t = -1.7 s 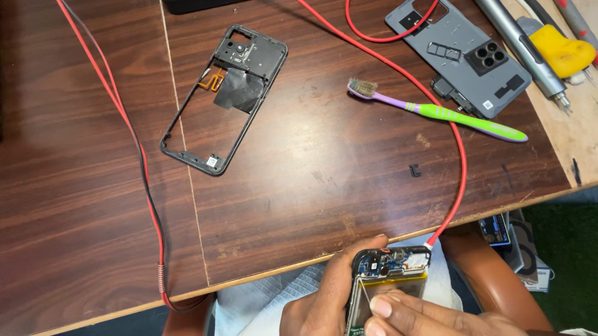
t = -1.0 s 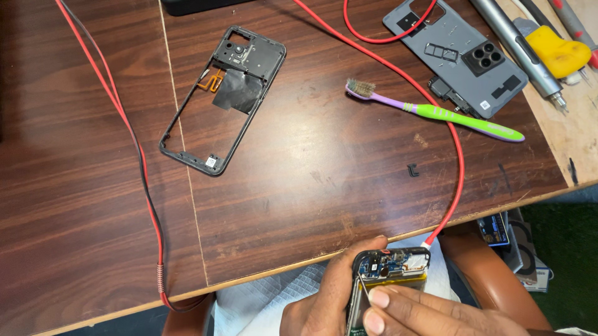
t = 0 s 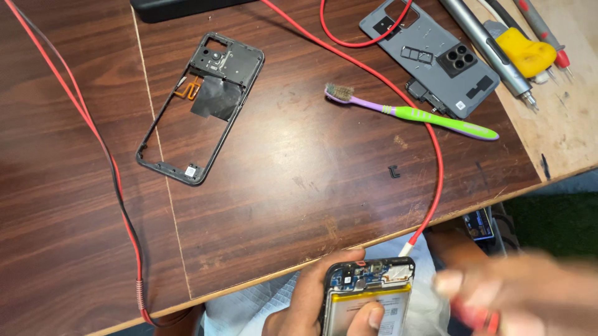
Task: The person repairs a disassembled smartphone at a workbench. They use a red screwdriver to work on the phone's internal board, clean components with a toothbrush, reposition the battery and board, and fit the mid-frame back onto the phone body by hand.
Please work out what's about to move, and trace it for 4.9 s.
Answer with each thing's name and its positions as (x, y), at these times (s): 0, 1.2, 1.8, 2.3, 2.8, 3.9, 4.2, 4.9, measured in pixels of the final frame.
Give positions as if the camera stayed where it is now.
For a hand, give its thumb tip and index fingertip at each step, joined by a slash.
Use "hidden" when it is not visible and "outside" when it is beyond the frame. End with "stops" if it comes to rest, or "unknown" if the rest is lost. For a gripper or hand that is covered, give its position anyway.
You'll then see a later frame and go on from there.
opened phone body with battery: (367, 306) (364, 284) (359, 296) (347, 293) (346, 294) (360, 275) (355, 254) (318, 250)
red screwdriver: (475, 317) (535, 269) (518, 258) (489, 239) (480, 234) (487, 80) (428, 80) (402, 110)
small blue circuit board: (361, 276) (351, 241) (346, 256) (334, 250) (334, 252) hidden hidden hidden
left hand: (374, 300)/(350, 254) (367, 265)/(350, 230) (362, 280)/(347, 247) (346, 273)/(335, 237) (349, 276)/(336, 242) (360, 267)/(353, 225) (358, 244)/(353, 205) (335, 243)/(321, 200)
right hand: (444, 303)/(444, 281) (457, 274)/(447, 223) (454, 268)/(459, 252) (437, 256)/(437, 241) (439, 250)/(438, 235) (456, 126)/(484, 61) (414, 105)/(436, 58) (343, 307)/(335, 293)

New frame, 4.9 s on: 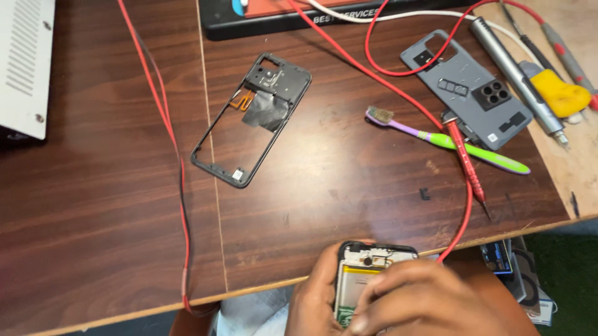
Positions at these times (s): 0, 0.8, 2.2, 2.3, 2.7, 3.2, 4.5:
opened phone body with battery: (364, 285) (305, 267) (292, 305) stops
small blue circuit board: hidden (368, 227) (362, 271) (353, 273) (333, 252) (337, 257) (361, 261)
small black rubber gasket: (424, 194) (424, 194) (424, 194) (424, 194) (424, 194) (412, 248) hidden
left hand: (380, 280)/(367, 238) (342, 239)/(341, 188) (348, 283)/(345, 261) (339, 285)/(335, 269) (330, 266)/(329, 249) (333, 270)/(330, 236) (345, 275)/(349, 235)
right hand: outside/(381, 327) (388, 246)/(400, 229) (380, 275)/(403, 242) (429, 261)/(447, 242) (446, 257)/(432, 229) (423, 266)/(420, 251) (396, 268)/(391, 248)

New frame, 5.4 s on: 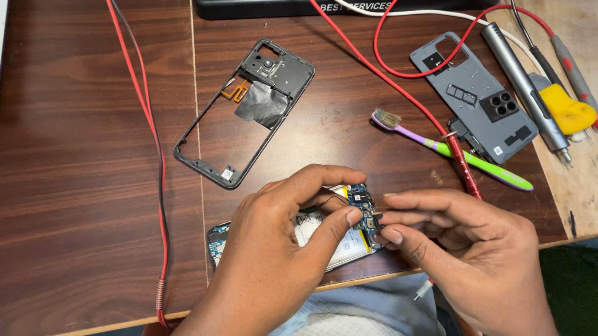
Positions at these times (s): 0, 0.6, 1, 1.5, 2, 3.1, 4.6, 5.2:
small blue circuit board: (365, 213) (364, 220) (364, 236) (370, 236) (372, 233) (377, 230) (371, 219) (369, 207)
left hand: (356, 216)/(359, 181) (359, 227)/(349, 211) (344, 251)/(346, 238) (345, 259)/(352, 249) (347, 256)/(356, 247) (348, 248)/(357, 238) (342, 233)/(348, 216) (360, 212)/(352, 183)
right hand: (397, 236)/(396, 203) (430, 257)/(455, 207) (425, 258)/(470, 216) (402, 240)/(438, 216) (395, 234)/(436, 204) (390, 231)/(438, 191) (392, 219)/(407, 201) (383, 231)/(398, 211)

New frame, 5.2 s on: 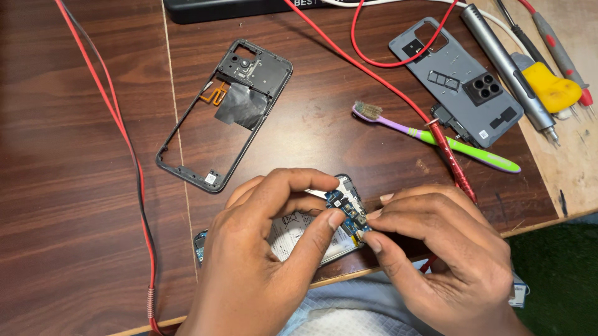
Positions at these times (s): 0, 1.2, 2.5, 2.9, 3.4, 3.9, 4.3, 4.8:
left hand: (338, 218)/(329, 188) (345, 215)/(343, 182) (340, 213)/(344, 191) (341, 218)/(335, 199) (343, 224)/(335, 199) (352, 229)/(351, 199) (356, 233)/(355, 202) (345, 231)/(343, 202)
right hand: (366, 234)/(378, 214) (380, 246)/(382, 154) (367, 248)/(366, 186) (375, 236)/(372, 182) (374, 229)/(371, 206) (374, 220)/(369, 204) (375, 216)/(369, 210) (437, 176)/(434, 155)

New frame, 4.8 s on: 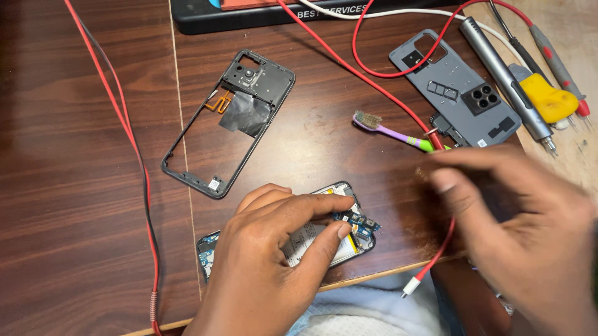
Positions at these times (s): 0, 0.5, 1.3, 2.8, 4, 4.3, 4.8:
red screwdriver: (436, 142) (467, 147) (429, 171) (396, 159) (386, 158) (386, 155) (487, 155)
small blue circuit board: (357, 220) (348, 223) (344, 227) (347, 230) (350, 229) stops
left hand: (346, 233)/(344, 205) (340, 235)/(341, 203) (340, 247)/(346, 218) (345, 246)/(350, 217) (343, 247)/(352, 214) (342, 247)/(354, 214) (345, 243)/(351, 218)
right hand: (437, 180)/(434, 160) (469, 184)/(473, 153) (408, 192)/(404, 164) (384, 177)/(379, 162) (389, 171)/(367, 157) (385, 171)/(364, 148) (443, 185)/(427, 169)

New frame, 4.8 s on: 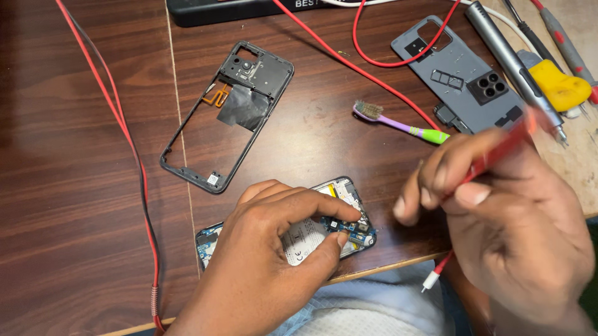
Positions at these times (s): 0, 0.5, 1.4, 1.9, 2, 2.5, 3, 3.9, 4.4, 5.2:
red screwdriver: (491, 157) (422, 211) (414, 210) (412, 210) (410, 209) (511, 196) (456, 282) (443, 284) (421, 296) (486, 267)
small blue circuit board: (349, 229) (343, 219) (342, 220) (344, 221) (344, 220) (350, 216) (355, 216) stops
left hand: (343, 246)/(349, 221) (347, 239)/(351, 209) (344, 224)/(345, 211) (342, 222)/(345, 209) (341, 221)/(343, 210) (344, 216)/(345, 206) (347, 214)/(347, 202) (348, 213)/(349, 201) stops
right hand: (443, 187)/(427, 170) (371, 224)/(371, 206) (366, 222)/(365, 212) (371, 227)/(369, 217) (370, 228)/(366, 220) (534, 175)/(458, 207) (416, 252)/(419, 245) (390, 242)/(400, 232) (379, 256)/(382, 245) (415, 217)/(416, 194)

